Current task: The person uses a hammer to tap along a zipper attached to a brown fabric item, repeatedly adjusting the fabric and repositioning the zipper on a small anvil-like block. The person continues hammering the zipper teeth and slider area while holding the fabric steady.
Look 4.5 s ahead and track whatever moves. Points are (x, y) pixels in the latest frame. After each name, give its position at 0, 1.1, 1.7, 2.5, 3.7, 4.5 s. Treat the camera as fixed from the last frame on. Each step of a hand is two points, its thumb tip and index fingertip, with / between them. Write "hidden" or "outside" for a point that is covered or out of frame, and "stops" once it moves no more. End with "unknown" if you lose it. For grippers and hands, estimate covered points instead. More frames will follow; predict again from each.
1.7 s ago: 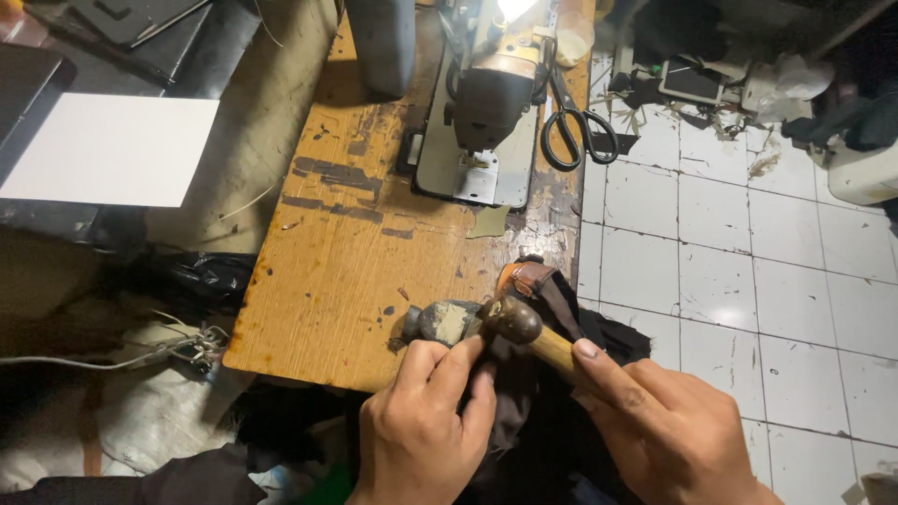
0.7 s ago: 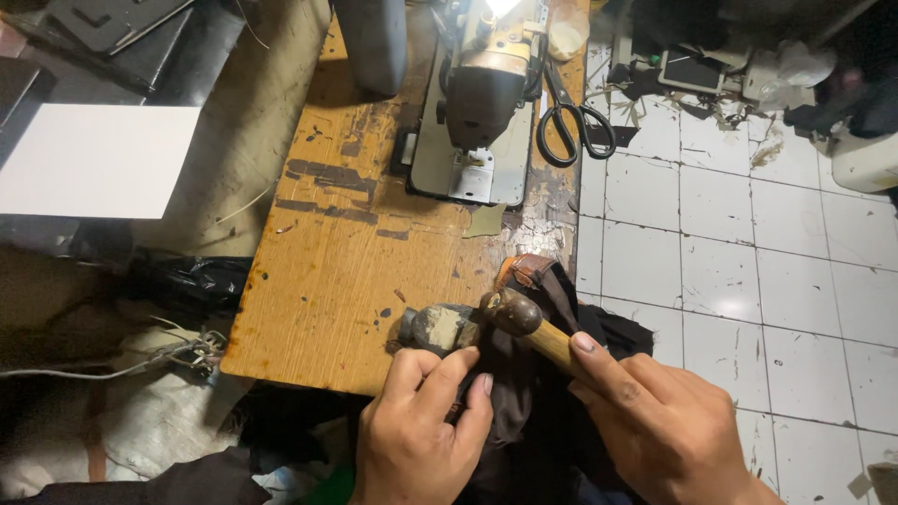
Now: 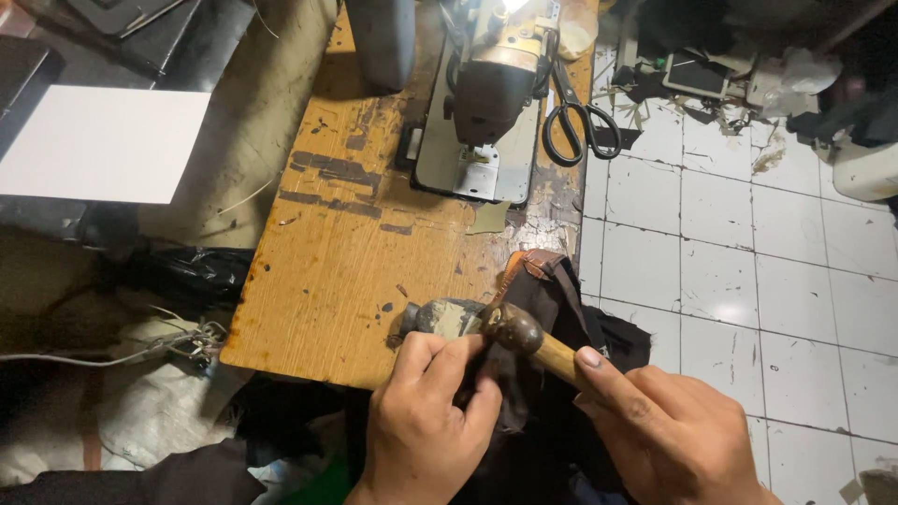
ball-peen hammer with wooden handle: (549, 352) (560, 335) (552, 334) (728, 328) (543, 346) (548, 334)
brown fabric bag with leather trim and zipper: (528, 382) (526, 357) (528, 358) (572, 371) (541, 371) (534, 361)
left hand: (478, 374)/(482, 341) (495, 372)/(471, 341) (492, 368)/(470, 338) (502, 359)/(484, 336) (492, 364)/(479, 346) (482, 364)/(469, 344)
right hand: (588, 393)/(590, 355) (600, 388)/(597, 332) (588, 384)/(594, 337) (715, 378)/(697, 384) (581, 390)/(576, 342) (576, 378)/(581, 329)

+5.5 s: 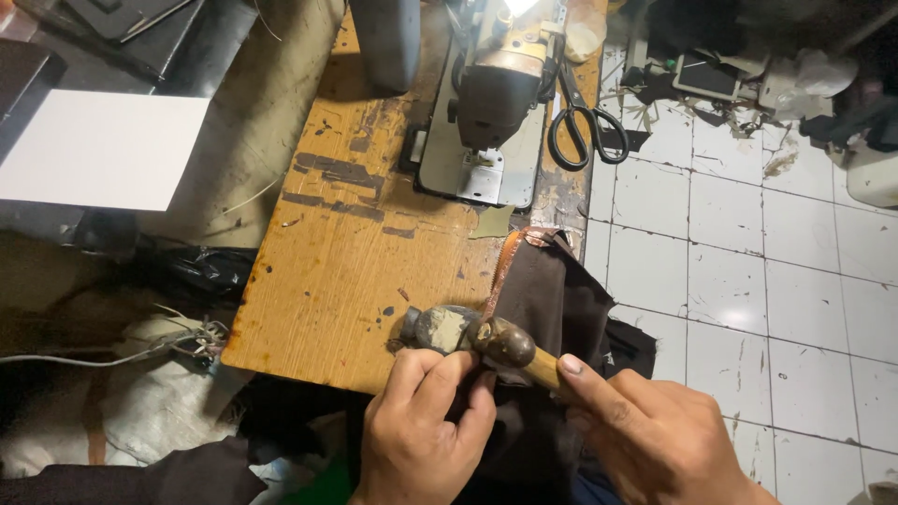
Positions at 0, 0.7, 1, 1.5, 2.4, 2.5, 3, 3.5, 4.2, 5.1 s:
ball-peen hammer with wooden handle: (537, 363) (551, 341) (550, 341) (543, 349) (548, 335) (547, 338) (550, 336) (540, 336) (537, 343) (535, 350)
brown fabric bag with leather trim and zipper: (536, 393) (534, 370) (532, 366) (531, 375) (535, 363) (537, 362) (526, 357) (529, 361) (529, 368) (525, 377)
left hand: (478, 377)/(473, 357) (487, 378)/(464, 356) (490, 373)/(472, 355) (495, 384)/(469, 356) (515, 377)/(479, 335) (505, 384)/(466, 338) (487, 380)/(469, 344) (487, 381)/(469, 342) (483, 379)/(473, 337) (488, 380)/(473, 348)
right hand: (584, 407)/(572, 361) (585, 391)/(584, 336) (580, 388)/(584, 338) (587, 391)/(574, 344) (586, 389)/(582, 336) (587, 387)/(580, 338) (591, 379)/(584, 332) (582, 374)/(569, 329) (587, 381)/(570, 338) (577, 390)/(565, 347)

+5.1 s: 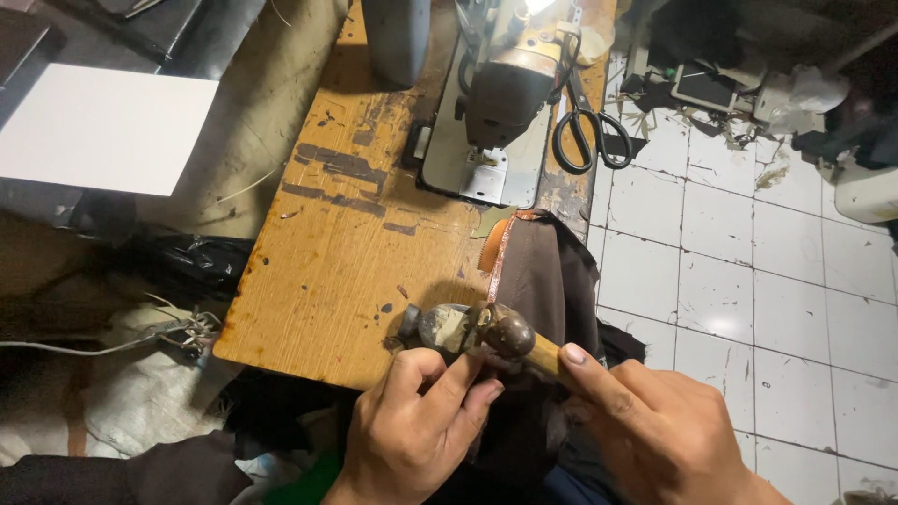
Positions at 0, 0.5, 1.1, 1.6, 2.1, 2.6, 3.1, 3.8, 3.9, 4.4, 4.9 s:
ball-peen hammer with wooden handle: (540, 352) (542, 357) (540, 373) (541, 376) (544, 360) (542, 349) (538, 365) (540, 368) (552, 377) (541, 381) (540, 393)
brown fabric bag with leather trim and zipper: (530, 379) (530, 383) (523, 402) (519, 406) (529, 391) (523, 381) (525, 386) (526, 392) (526, 392) (525, 400) (523, 410)
left hand: (492, 381)/(479, 347) (490, 379)/(477, 345) (487, 382)/(473, 353) (488, 381)/(476, 354) (499, 372)/(480, 347) (479, 388)/(428, 360) (484, 385)/(430, 368) stops
right hand: (580, 394)/(573, 350) (581, 391)/(572, 355) (571, 402)/(565, 370) (571, 409)/(565, 374) (575, 395)/(571, 357) (585, 394)/(573, 352) (576, 410)/(566, 364) (578, 413)/(571, 368) (581, 421)/(583, 375) (579, 425)/(572, 379) (577, 432)/(571, 393)

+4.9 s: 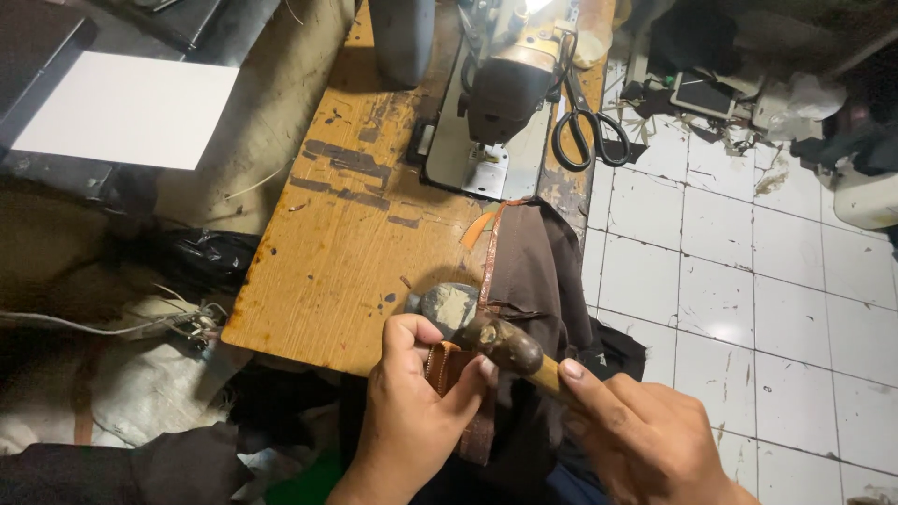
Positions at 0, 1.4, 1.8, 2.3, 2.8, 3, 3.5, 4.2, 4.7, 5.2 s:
ball-peen hammer with wooden handle: (542, 369) (527, 369) (570, 310) (537, 340) (525, 350) (533, 358) (631, 218) (553, 231) (569, 252) (569, 252)
brown fabric bag with leather trim and zipper: (525, 387) (524, 393) (523, 361) (523, 368) (518, 382) (517, 384) (532, 359) (559, 394) (628, 466) outside
left hand: (490, 362)/(433, 348) (486, 372)/(440, 352) (475, 385)/(449, 353) (476, 351)/(452, 399) (481, 350)/(459, 397) (480, 350)/(449, 399) (485, 388)/(477, 401) (517, 467)/(528, 422) outside outside
right hand: (576, 408)/(571, 367) (570, 413)/(556, 365) (600, 379)/(606, 316) (573, 390)/(571, 335) (553, 395)/(550, 344) (560, 398)/(553, 348) (632, 278)/(638, 242) (563, 270)/(569, 240) (678, 444)/(584, 382) outside/(624, 497)

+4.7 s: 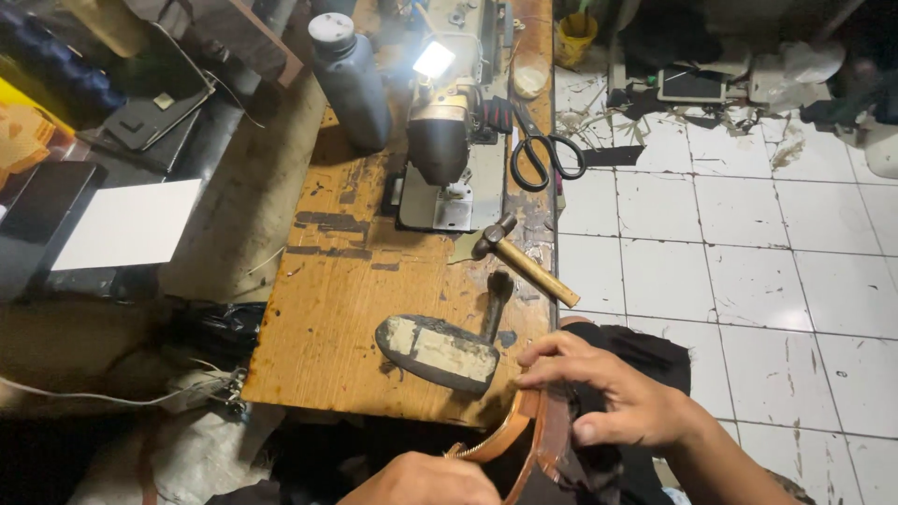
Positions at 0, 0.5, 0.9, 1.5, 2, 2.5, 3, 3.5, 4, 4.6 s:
brown fabric bag with leather trim and zipper: (550, 456) outside outside outside outside outside outside outside (546, 484) (523, 413)
left hand: outside outside outside outside outside outside outside outside/(462, 495) (460, 439)/(443, 404) (457, 404)/(454, 364)
right hand: (586, 428)/(520, 386) outside/(562, 488) outside outside outside outside outside (527, 468)/(541, 469) (493, 370)/(491, 359) (492, 299)/(507, 304)

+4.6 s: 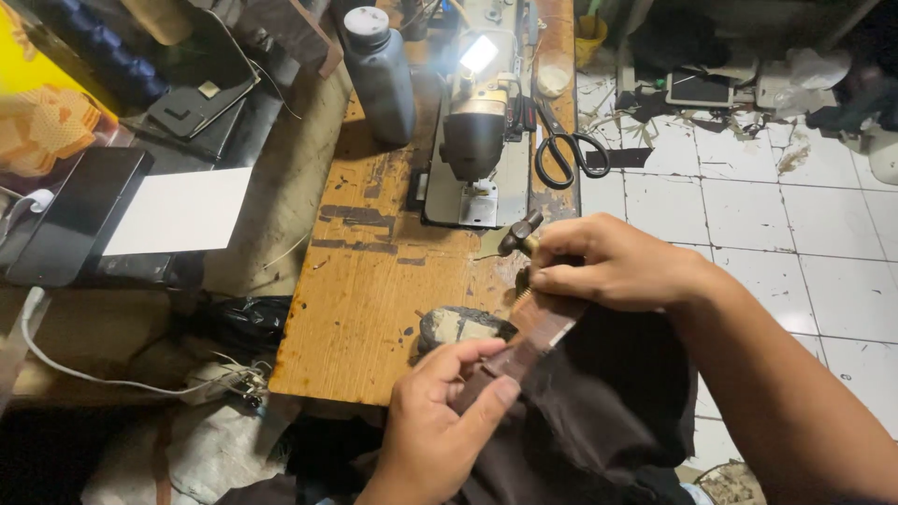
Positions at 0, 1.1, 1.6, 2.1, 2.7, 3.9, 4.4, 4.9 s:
ball-peen hammer with wooden handle: (525, 238) hidden (545, 231) (554, 241) (780, 135) (566, 253) (547, 313) (538, 318)
brown fabric bag with leather trim and zipper: (575, 400) (575, 371) (585, 351) (569, 356) (571, 344) (535, 347) (527, 349) (524, 346)
left hand: (510, 390)/(503, 351) (491, 356)/(471, 329) (490, 358)/(470, 333) (490, 362)/(471, 335) (490, 361)/(471, 334) (487, 350)/(468, 326) stops
right hand: (539, 288)/(553, 294) (502, 243)/(488, 234) (557, 243)/(569, 255) (561, 256)/(559, 240) (746, 145)/(762, 138) (564, 302)/(558, 255) (586, 369)/(566, 311) (574, 370)/(557, 308)

